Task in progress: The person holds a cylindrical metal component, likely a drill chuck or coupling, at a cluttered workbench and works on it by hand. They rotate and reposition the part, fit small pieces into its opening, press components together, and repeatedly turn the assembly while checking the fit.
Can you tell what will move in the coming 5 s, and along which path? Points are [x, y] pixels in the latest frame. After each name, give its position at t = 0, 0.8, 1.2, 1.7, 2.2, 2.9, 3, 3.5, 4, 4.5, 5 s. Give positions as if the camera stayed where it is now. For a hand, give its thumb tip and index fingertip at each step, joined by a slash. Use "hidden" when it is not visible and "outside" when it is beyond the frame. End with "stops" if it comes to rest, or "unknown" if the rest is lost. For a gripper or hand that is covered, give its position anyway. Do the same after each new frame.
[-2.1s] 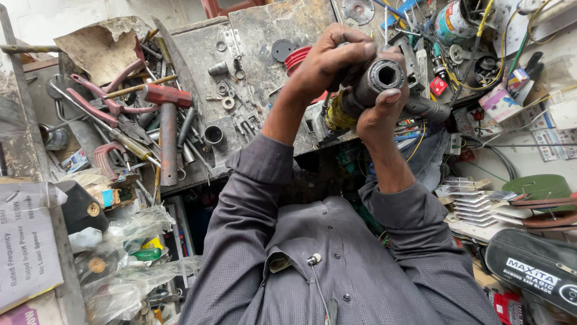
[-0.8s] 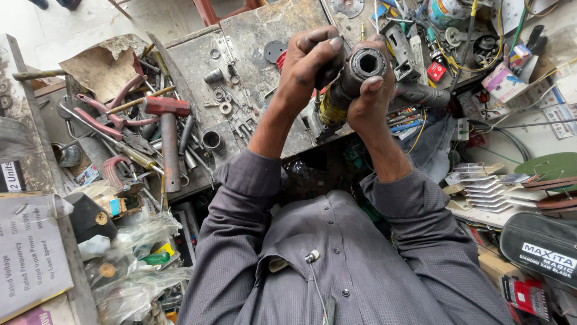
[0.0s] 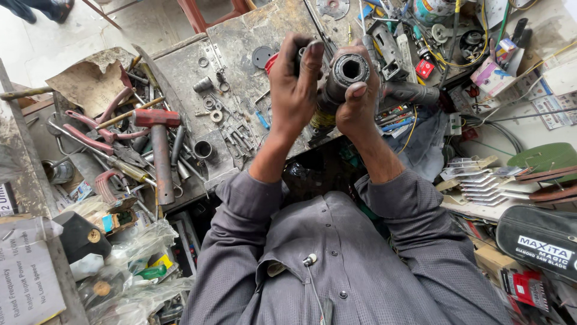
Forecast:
demolition hammer with dark cylindrical barrel and yellow body: [334, 91] [334, 95] [336, 92] [337, 90] [339, 87] [343, 79] [342, 79] [342, 77] [340, 78] [336, 79] [337, 83]
black-handled screwdriver: [302, 56] [300, 64] [288, 59] [271, 90] [302, 107] hidden hidden hidden hidden hidden hidden
left hand: [317, 38]/[318, 57] [329, 24]/[325, 61] [298, 15]/[310, 40] [276, 82]/[294, 90] [296, 98]/[304, 106] [327, 143]/[342, 129] [336, 142]/[351, 128] [328, 144]/[339, 130] [327, 137]/[338, 125] [325, 141]/[334, 124] [312, 122]/[302, 118]
right hand: [362, 89]/[337, 59] [363, 94]/[337, 62] [364, 94]/[339, 60] [367, 89]/[340, 56] [369, 84]/[340, 53] [371, 83]/[339, 45] [370, 80]/[339, 45] [372, 82]/[337, 44] [372, 82]/[333, 44] stops

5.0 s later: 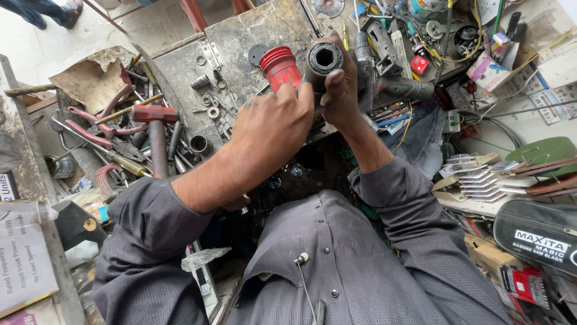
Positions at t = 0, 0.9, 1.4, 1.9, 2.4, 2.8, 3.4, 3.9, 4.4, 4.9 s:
black-handled screwdriver: hidden hidden [303, 114] [304, 111] [302, 111] [296, 104] [289, 111] [294, 92] [299, 99] [301, 111]
left hand: [299, 112]/[290, 109] [299, 118]/[301, 109] [317, 117]/[315, 107] [310, 110]/[309, 101] [315, 112]/[308, 125] [293, 97]/[301, 87] [300, 112]/[303, 116] [303, 92]/[312, 85] [320, 107]/[294, 95] [307, 129]/[319, 118]
right hand: [340, 79]/[314, 51] [334, 84]/[308, 54] [337, 70]/[307, 42] [336, 64]/[302, 35] [340, 79]/[308, 55] [343, 71]/[314, 46] [338, 65]/[300, 37] [351, 58]/[312, 29] [345, 75]/[314, 48] [347, 71]/[315, 33]

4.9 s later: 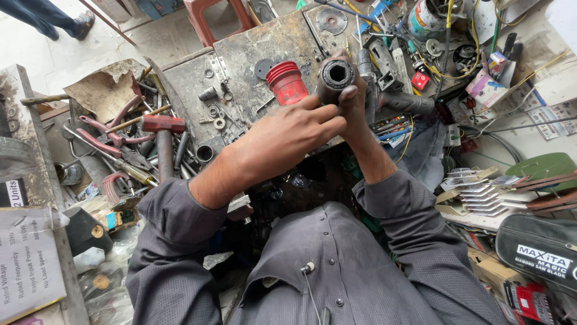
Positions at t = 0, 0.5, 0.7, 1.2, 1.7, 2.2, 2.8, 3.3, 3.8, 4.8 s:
black-handled screwdriver: [312, 123] [314, 133] [309, 130] [314, 128] [312, 107] hidden hidden hidden [313, 133] [321, 132]
left hand: [318, 138]/[329, 129] [322, 142]/[314, 142] [316, 138]/[308, 138] [327, 111]/[317, 126] [342, 117]/[327, 111] [309, 144]/[323, 132] [307, 131]/[309, 123] [315, 140]/[327, 133] [338, 134]/[319, 145] [325, 127]/[332, 123]
right hand: [356, 88]/[326, 54] [347, 96]/[319, 69] [347, 93]/[319, 68] [352, 91]/[320, 63] [355, 100]/[322, 77] [354, 93]/[331, 48] [350, 95]/[322, 48] [354, 92]/[321, 60] [352, 94]/[320, 67] [357, 91]/[325, 61]

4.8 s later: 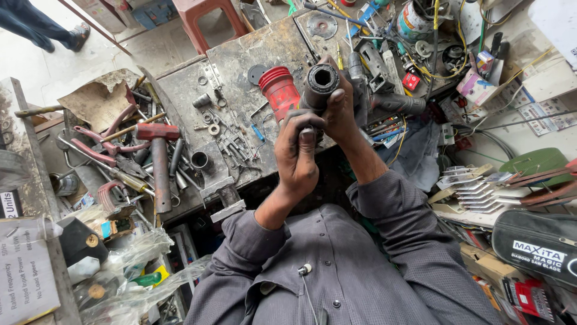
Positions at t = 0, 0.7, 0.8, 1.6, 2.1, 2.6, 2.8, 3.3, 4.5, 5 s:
demolition hammer with dark cylindrical barrel and yellow body: [315, 98] [309, 102] [307, 103] [310, 94] [313, 95] [314, 96] [317, 96] [312, 99] [315, 90] [320, 85]
left hand: [310, 128]/[317, 124] [295, 116]/[307, 127] [326, 132]/[307, 141] [316, 124]/[318, 128] [306, 130]/[308, 107] [308, 144]/[312, 132] [299, 137]/[311, 122] [309, 146]/[314, 138] [313, 137]/[313, 127] [310, 117]/[304, 112]
right hand: [339, 92]/[310, 64] [332, 87]/[302, 49] [331, 91]/[299, 50] [336, 91]/[302, 68] [336, 82]/[300, 46] [341, 79]/[302, 46] [341, 84]/[305, 47] [340, 91]/[306, 61] [345, 78]/[302, 59] [342, 68]/[316, 46]

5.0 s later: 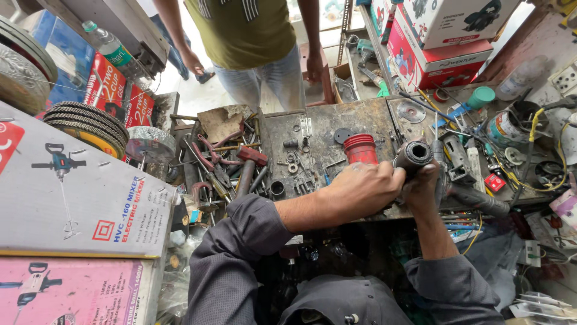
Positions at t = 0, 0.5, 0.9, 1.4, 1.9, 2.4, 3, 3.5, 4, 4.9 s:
demolition hammer with dark cylindrical barrel and yellow body: [406, 164] [404, 167] [406, 174] [407, 175] [405, 174] [408, 174] [409, 170] [414, 171] [413, 187] [420, 186]
black-handled screwdriver: hidden hidden hidden hidden hidden hidden hidden [390, 188] [383, 197] [391, 201]
left hand: [389, 186]/[385, 181] [385, 209]/[396, 204] [390, 205]/[377, 188] [388, 201]/[379, 185] [393, 211]/[386, 192] [381, 198]/[388, 190] [391, 201]/[398, 196] [398, 197]/[395, 183] [398, 191]/[394, 195] [395, 195]/[402, 202]
right hand: [431, 157]/[409, 135] [427, 157]/[401, 140] [438, 169]/[401, 143] [433, 168]/[400, 142] [440, 169]/[400, 144] [434, 169]/[409, 140] [437, 163]/[413, 139] [437, 158]/[422, 140] [439, 177]/[412, 153] [428, 164]/[417, 155]

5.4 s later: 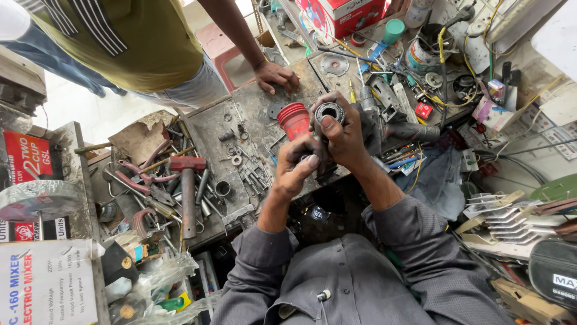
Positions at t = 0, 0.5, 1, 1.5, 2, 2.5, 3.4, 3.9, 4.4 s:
demolition hammer with dark cylindrical barrel and yellow body: [323, 135] [320, 134] [315, 133] [317, 132] [319, 129] [317, 132] [315, 131] [318, 132] [312, 144]
black-handled screwdriver: [306, 158] [311, 162] [312, 160] [304, 143] hidden hidden [302, 156] [305, 158] [265, 135]
left hand: [315, 156]/[319, 159] [331, 159]/[315, 171] [318, 147]/[314, 168] [316, 151]/[294, 141] [313, 159]/[305, 149] [309, 166]/[313, 159] [323, 155]/[317, 157] [323, 157]/[315, 166] [271, 116]/[283, 136]

